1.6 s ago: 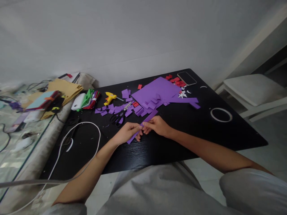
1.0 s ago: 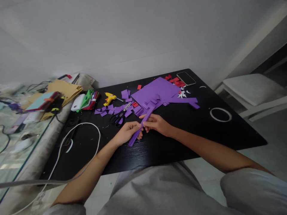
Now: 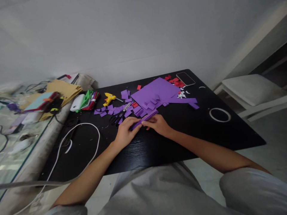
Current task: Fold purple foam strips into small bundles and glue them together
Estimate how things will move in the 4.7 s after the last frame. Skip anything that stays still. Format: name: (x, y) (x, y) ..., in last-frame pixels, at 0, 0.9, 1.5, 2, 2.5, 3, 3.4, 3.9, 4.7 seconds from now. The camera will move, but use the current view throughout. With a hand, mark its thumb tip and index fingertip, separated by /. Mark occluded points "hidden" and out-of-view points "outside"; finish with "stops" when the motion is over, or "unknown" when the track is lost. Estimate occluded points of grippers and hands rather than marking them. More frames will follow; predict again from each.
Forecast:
purple foam strip: (144, 120) (143, 127) (146, 129) (146, 127) (145, 120) (141, 125) (141, 126) (140, 133) (143, 132)
left hand: (141, 126)/(142, 121) (145, 128)/(140, 120) (146, 135)/(149, 130) (146, 137)/(151, 135) (144, 131)/(145, 130) (142, 126)/(140, 128) (143, 126)/(139, 130) (140, 125)/(141, 121) (141, 126)/(142, 122)
right hand: (142, 124)/(143, 121) (145, 118)/(146, 115) (145, 119)/(146, 115) (147, 116)/(148, 114) (146, 117)/(148, 114) (142, 125)/(141, 121) (142, 125)/(140, 123) (140, 126)/(141, 128) (142, 124)/(142, 125)

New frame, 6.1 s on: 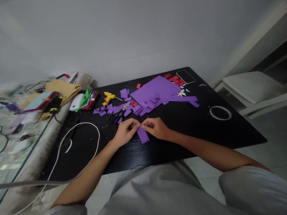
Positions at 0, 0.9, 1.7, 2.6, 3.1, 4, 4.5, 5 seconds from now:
purple foam strip: (142, 134) (133, 122) (134, 121) (135, 122) (139, 117) (139, 116) (141, 124) (138, 126)
left hand: (141, 125)/(140, 126) (126, 115)/(126, 116) (126, 114)/(125, 115) (127, 115)/(127, 116) (129, 117)/(128, 119) (129, 116)/(129, 118) (135, 122)/(130, 127) (141, 125)/(139, 129)
right hand: (141, 127)/(141, 127) (141, 127)/(141, 125) (142, 124)/(144, 122) (140, 125)/(141, 125) (148, 113)/(149, 113) (147, 113)/(148, 114) (145, 117)/(146, 118) (144, 121)/(141, 113)

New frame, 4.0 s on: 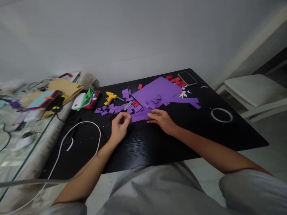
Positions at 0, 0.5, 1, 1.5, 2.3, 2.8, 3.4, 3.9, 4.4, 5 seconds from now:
purple foam strip: (140, 116) (142, 124) (139, 126) (140, 128) (141, 127) (142, 128) (144, 125) stops
left hand: (130, 116)/(130, 118) (136, 122)/(130, 127) (142, 125)/(140, 129) (144, 126)/(142, 129) (144, 125)/(142, 129) (146, 126)/(144, 130) (144, 126)/(140, 133) stops
right hand: (148, 114)/(149, 115) (146, 117)/(147, 118) (145, 122)/(143, 113) (145, 125)/(142, 120) (147, 120)/(142, 116) (148, 120)/(144, 113) (146, 116)/(147, 119) stops

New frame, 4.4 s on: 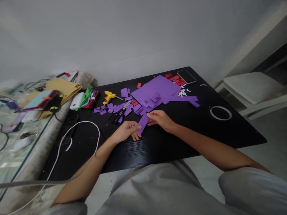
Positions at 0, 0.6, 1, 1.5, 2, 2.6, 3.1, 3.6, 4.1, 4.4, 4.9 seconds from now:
purple foam strip: (143, 124) (143, 124) (142, 123) (144, 130) (143, 133) (143, 125) (143, 124) (142, 127) (141, 128) (141, 128) (142, 134)
left hand: (143, 127)/(139, 132) (144, 127)/(139, 132) (143, 126)/(138, 131) (139, 121)/(139, 116) (139, 126)/(141, 121) (141, 122)/(138, 123) (141, 122)/(138, 124) (141, 124)/(139, 123) (143, 126)/(142, 122) (143, 125)/(141, 120) (143, 124)/(140, 122)
right hand: (147, 115)/(147, 118) (147, 115)/(147, 117) (147, 115)/(146, 116) (144, 119)/(142, 119) (143, 120)/(141, 122) (143, 124)/(142, 124) (142, 125)/(141, 125) (141, 125)/(142, 127) (141, 126)/(143, 125) (142, 125)/(143, 124) (142, 124)/(143, 122)

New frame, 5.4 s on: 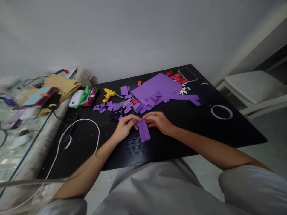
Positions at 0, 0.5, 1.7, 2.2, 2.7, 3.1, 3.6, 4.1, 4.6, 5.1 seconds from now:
purple foam strip: (143, 130) (140, 122) (139, 116) (139, 116) (139, 115) (139, 114) (140, 115) (139, 127) (142, 133) (142, 135)
left hand: (138, 120)/(142, 120) (135, 118)/(132, 112) (131, 113)/(130, 114) (131, 113)/(130, 113) (130, 112)/(128, 113) (131, 113)/(130, 114) (132, 113)/(131, 115) (136, 117)/(136, 120) (138, 123)/(138, 124) (140, 123)/(140, 125)
right hand: (145, 118)/(143, 118) (142, 124)/(142, 122) (145, 114)/(146, 114) (146, 115)/(146, 114) (146, 114)/(147, 114) (146, 113)/(147, 113) (145, 114)/(146, 114) (140, 127)/(141, 128) (142, 121)/(143, 123) (141, 124)/(142, 125)

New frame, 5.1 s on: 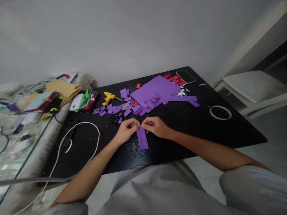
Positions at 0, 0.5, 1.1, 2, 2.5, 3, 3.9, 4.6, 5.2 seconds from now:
purple foam strip: (142, 137) (143, 136) (141, 139) (142, 134) (140, 126) (141, 125) (141, 125) (141, 124) (140, 122)
left hand: (140, 126)/(139, 127) (136, 126)/(137, 126) (136, 128)/(137, 128) (138, 127)/(140, 123) (139, 123)/(138, 123) (139, 124)/(139, 122) (137, 123)/(134, 118) (138, 123)/(134, 120) (139, 125)/(139, 119)
right hand: (141, 126)/(142, 128) (141, 125)/(142, 126) (144, 128)/(145, 128) (143, 124)/(145, 124) (143, 126)/(142, 124) (142, 125)/(143, 123) (143, 124)/(143, 121) (142, 123)/(145, 119) (142, 125)/(142, 119)

